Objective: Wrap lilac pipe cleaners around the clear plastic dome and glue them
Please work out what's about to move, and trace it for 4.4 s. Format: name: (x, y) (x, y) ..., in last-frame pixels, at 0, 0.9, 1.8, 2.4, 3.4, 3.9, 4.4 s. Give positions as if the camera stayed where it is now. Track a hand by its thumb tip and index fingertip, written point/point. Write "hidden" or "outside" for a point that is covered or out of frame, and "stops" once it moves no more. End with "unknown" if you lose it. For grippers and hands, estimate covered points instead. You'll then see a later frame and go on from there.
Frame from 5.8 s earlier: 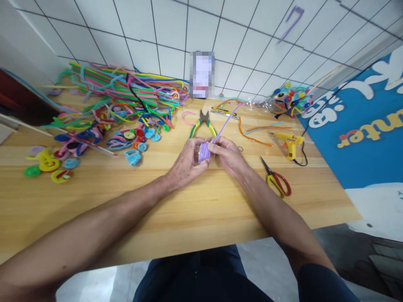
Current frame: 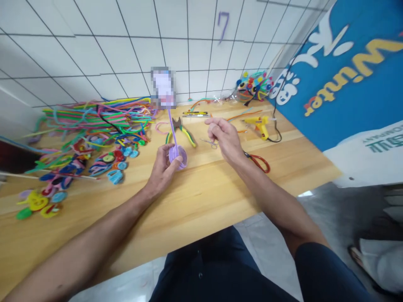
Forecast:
yellow hot glue gun: (259, 124) (250, 111) (209, 138) (208, 139) stops
right hand: (208, 124)/(208, 126) (249, 119)/(250, 118) (206, 146)/(209, 142) (207, 146)/(209, 144) stops

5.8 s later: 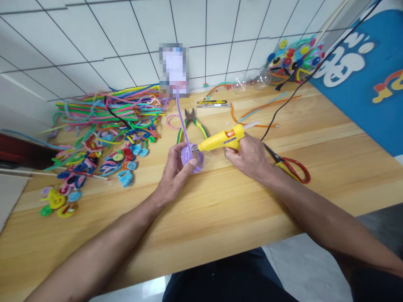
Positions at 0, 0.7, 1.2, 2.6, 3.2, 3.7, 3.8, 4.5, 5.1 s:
yellow hot glue gun: (226, 138) (226, 138) (227, 141) (306, 117) stops
right hand: (229, 148)/(227, 145) (230, 148)/(227, 147) (230, 149)/(228, 147) (303, 133)/(314, 129) (186, 149)/(193, 141) (184, 149)/(197, 145) (184, 150)/(199, 145) (188, 147)/(202, 148) (189, 149)/(203, 149)

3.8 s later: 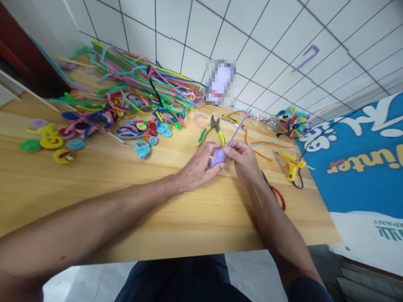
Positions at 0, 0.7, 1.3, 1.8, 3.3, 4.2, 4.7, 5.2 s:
left hand: (222, 165)/(223, 151) (222, 166)/(223, 152) (221, 166)/(222, 152) (217, 172)/(223, 151) (214, 171)/(219, 151) (214, 172)/(220, 150) stops

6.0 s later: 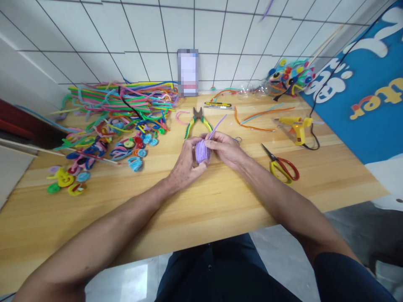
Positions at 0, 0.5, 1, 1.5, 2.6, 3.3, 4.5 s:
left hand: (209, 162)/(203, 141) (209, 161)/(202, 141) (211, 164)/(203, 140) (210, 161)/(209, 145) (203, 155)/(199, 139) (196, 148)/(199, 141) (197, 147)/(199, 141)
right hand: (202, 143)/(206, 140) (201, 144)/(204, 140) (202, 144)/(204, 139) (202, 142)/(206, 140) (203, 157)/(203, 141) (203, 157)/(201, 141) (206, 157)/(199, 149)

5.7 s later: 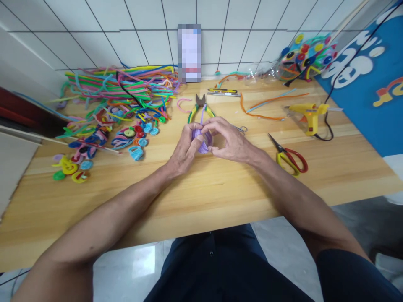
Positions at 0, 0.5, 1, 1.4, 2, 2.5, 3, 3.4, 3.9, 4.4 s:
clear plastic dome wrapped in lilac pipe cleaner: (202, 140) (202, 140) (198, 134) (197, 133) (200, 139) (202, 138) (203, 138) (204, 141) stops
left hand: (201, 137)/(201, 129) (201, 136)/(201, 129) (189, 119)/(191, 122) (188, 117)/(194, 124) (199, 137)/(198, 127) (205, 141)/(205, 131) (205, 142)/(206, 129) (205, 142)/(211, 131) (208, 146)/(210, 132) (210, 148)/(209, 130)
right hand: (209, 148)/(200, 136) (208, 149)/(201, 134) (209, 137)/(206, 124) (208, 133)/(207, 124) (204, 144)/(200, 129) (205, 149)/(196, 123) (204, 149)/(197, 125) (208, 137)/(200, 126) (211, 134)/(210, 132) (211, 136)/(211, 133)

